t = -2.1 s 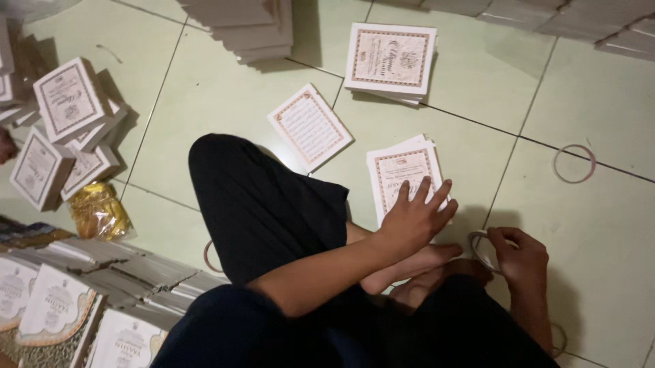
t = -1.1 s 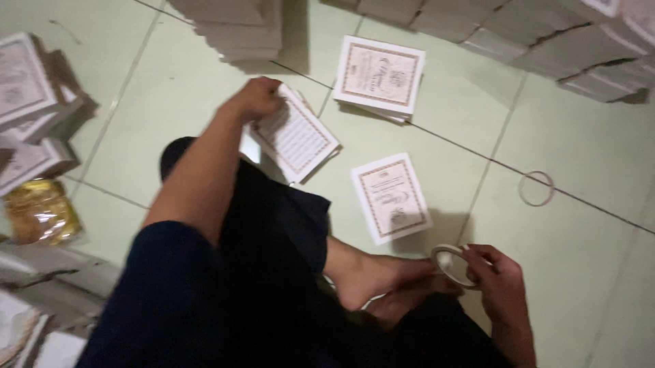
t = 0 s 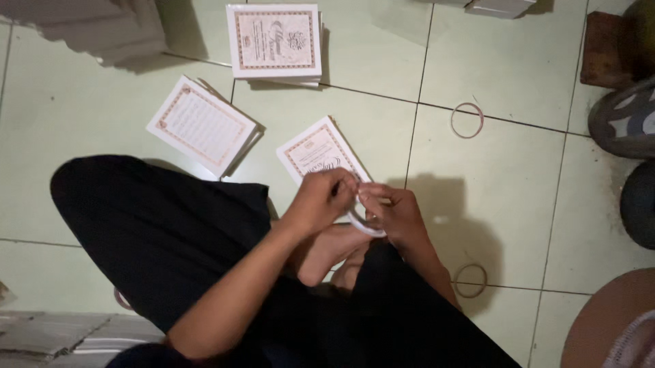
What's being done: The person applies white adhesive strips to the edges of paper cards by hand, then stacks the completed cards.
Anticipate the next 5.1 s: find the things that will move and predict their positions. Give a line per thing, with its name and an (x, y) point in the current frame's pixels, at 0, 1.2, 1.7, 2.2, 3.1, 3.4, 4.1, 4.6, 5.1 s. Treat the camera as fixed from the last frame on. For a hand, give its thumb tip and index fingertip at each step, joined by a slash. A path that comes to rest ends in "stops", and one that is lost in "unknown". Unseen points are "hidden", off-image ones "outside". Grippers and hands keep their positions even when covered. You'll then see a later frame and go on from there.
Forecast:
thin roll of white adhesive tape: (367, 213) (376, 209) (375, 208) (375, 208) (378, 209) (393, 211) (407, 221) (399, 225) (376, 203)
white booklet with ornate border: (323, 164) (323, 164) (323, 164) (323, 164) (323, 164) (323, 164) (317, 149) (213, 141) (203, 136)
left hand: (352, 188)/(355, 189) (319, 121)/(327, 126) (323, 123)/(329, 127) (327, 122)/(327, 125) (355, 158)/(331, 123) (348, 161)/(340, 128) (310, 167)/(313, 140) (189, 117)/(180, 102) (363, 203)/(369, 184)
right hand: (360, 196)/(359, 192) (373, 186)/(373, 188) (371, 186)/(373, 188) (373, 186)/(375, 188) (374, 190)/(376, 187) (400, 186)/(402, 185) (413, 200)/(412, 200) (401, 205)/(399, 205) (371, 208)/(360, 191)

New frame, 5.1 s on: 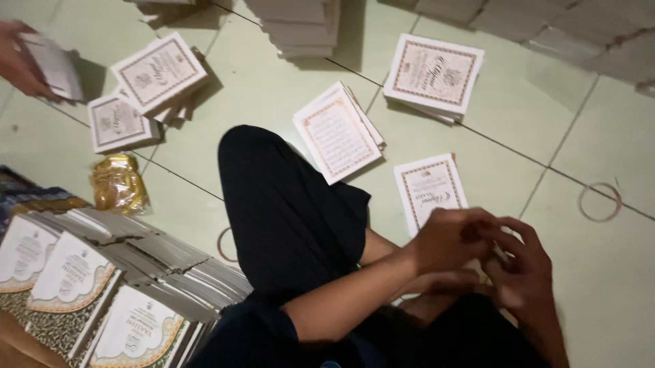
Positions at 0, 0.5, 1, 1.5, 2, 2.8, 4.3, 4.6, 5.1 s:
thin roll of white adhesive tape: (496, 250) (488, 263) (488, 260) (469, 257) (466, 255) (465, 256) (475, 259) stops
white booklet with ornate border: (433, 195) (433, 195) (433, 195) (433, 195) (433, 195) (433, 195) (426, 192) (440, 165) (339, 141)
left hand: (485, 246)/(496, 230) (476, 254)/(484, 243) (460, 178)/(466, 176) (453, 159)/(455, 160) (455, 160)/(458, 160) (455, 159)/(454, 155) (458, 228)/(471, 213) (441, 161)/(453, 138) (341, 106)/(348, 102)
right hand: (486, 253)/(481, 234) (480, 261)/(489, 242) (491, 241)/(490, 242) (479, 233)/(476, 236) (477, 230)/(477, 232) (476, 230)/(475, 232) (497, 244)/(495, 243) (498, 246)/(495, 244) (499, 249)/(497, 246)

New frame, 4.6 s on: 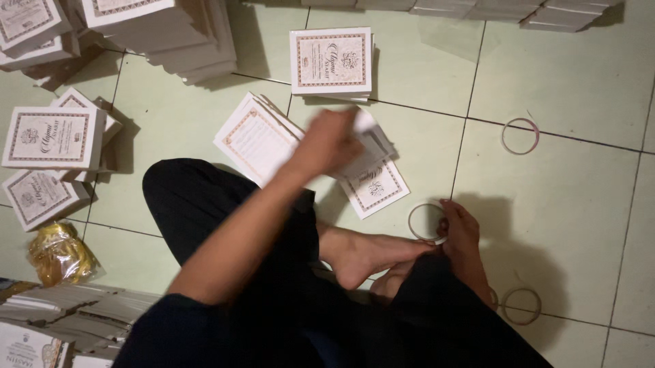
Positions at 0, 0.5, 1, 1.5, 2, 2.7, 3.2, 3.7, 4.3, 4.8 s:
thin roll of white adhesive tape: (428, 222) (430, 222) (413, 198) (414, 199) (420, 205) (422, 229) stops
white booklet with ornate border: (360, 143) (262, 147) stops
left hand: (356, 140)/(361, 115) (248, 114)/(256, 108) (404, 187)/(405, 166) (411, 199)/(408, 179) (395, 180)/(399, 173) (372, 132)/(376, 130) (378, 136)/(378, 133) (376, 137)/(376, 134) (376, 139)/(377, 127) (407, 204)/(408, 178)
right hand: (444, 202)/(443, 201) (445, 205)/(444, 203) (415, 193)/(410, 180) (414, 200)/(407, 184) (410, 198)/(413, 191) (419, 204)/(416, 203) (417, 202)/(417, 203) (420, 201)/(418, 204) (419, 199)/(421, 200) (416, 199)/(415, 198)

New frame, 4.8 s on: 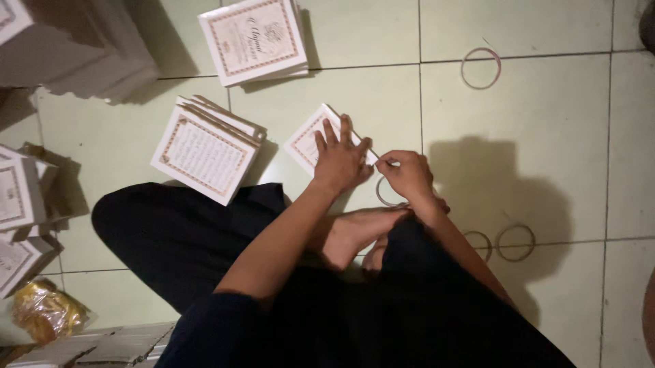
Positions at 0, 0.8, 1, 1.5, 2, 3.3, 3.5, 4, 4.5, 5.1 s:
thin roll of white adhesive tape: (394, 190) (423, 184) (427, 183) (463, 151) (352, 131) (68, 161) (39, 157) (47, 154) (54, 162) (61, 162)
white booklet with ornate border: (329, 149) (321, 155) (294, 151) (192, 161) (172, 164) stops
thick white book with ornate border: (16, 263) (16, 263) (16, 263) (16, 263) (16, 263) (16, 263) (16, 263) (16, 263) (16, 248) outside
thick white book with ornate border: (12, 192) (12, 192) (12, 192) (12, 192) (12, 192) (15, 211) outside outside outside outside
left hand: (370, 170)/(366, 142) (352, 182)/(365, 162) (311, 141)/(322, 107) (158, 128)/(162, 100) (111, 144)/(83, 124) (13, 223)/(50, 237) (13, 236)/(42, 254) (32, 230)/(16, 249) (21, 248)/(43, 264) outside
right hand: (379, 163)/(379, 161) (418, 151)/(421, 150) (424, 154)/(430, 152) (449, 124)/(456, 124) (358, 133)/(346, 127) (28, 194)/(44, 152) (27, 194)/(29, 138) (47, 185)/(47, 145) (42, 190)/(59, 153) (43, 186)/(63, 154)

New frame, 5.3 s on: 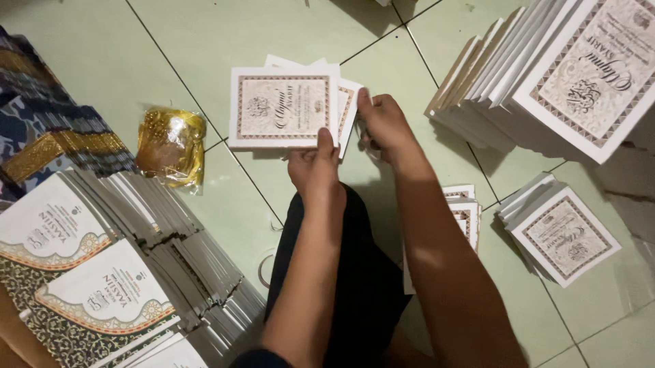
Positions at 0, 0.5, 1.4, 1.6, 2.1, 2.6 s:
thin roll of white adhesive tape: (366, 138) (368, 138) (376, 162) (375, 165) (377, 136) (374, 97)
thick white book with ornate border: (283, 107) (298, 90) (312, 130) (316, 131) (318, 135) (321, 142)
thick white book with ornate border: (338, 114) (338, 114) (351, 151) (350, 156) (328, 91) (323, 111)
small pile of thick white books: (302, 82) (302, 82) (300, 108) (302, 107) (304, 77) (313, 91)
left hand: (326, 124)/(324, 136) (278, 75)/(256, 101) (298, 107)/(281, 121) (293, 110)/(272, 123) (296, 158)/(262, 102) (303, 166)/(261, 83)
right hand: (351, 93)/(359, 106) (349, 67)/(382, 87) (343, 119)/(364, 134) (346, 125)/(359, 136) (346, 135)/(375, 109) (348, 150)/(376, 80)

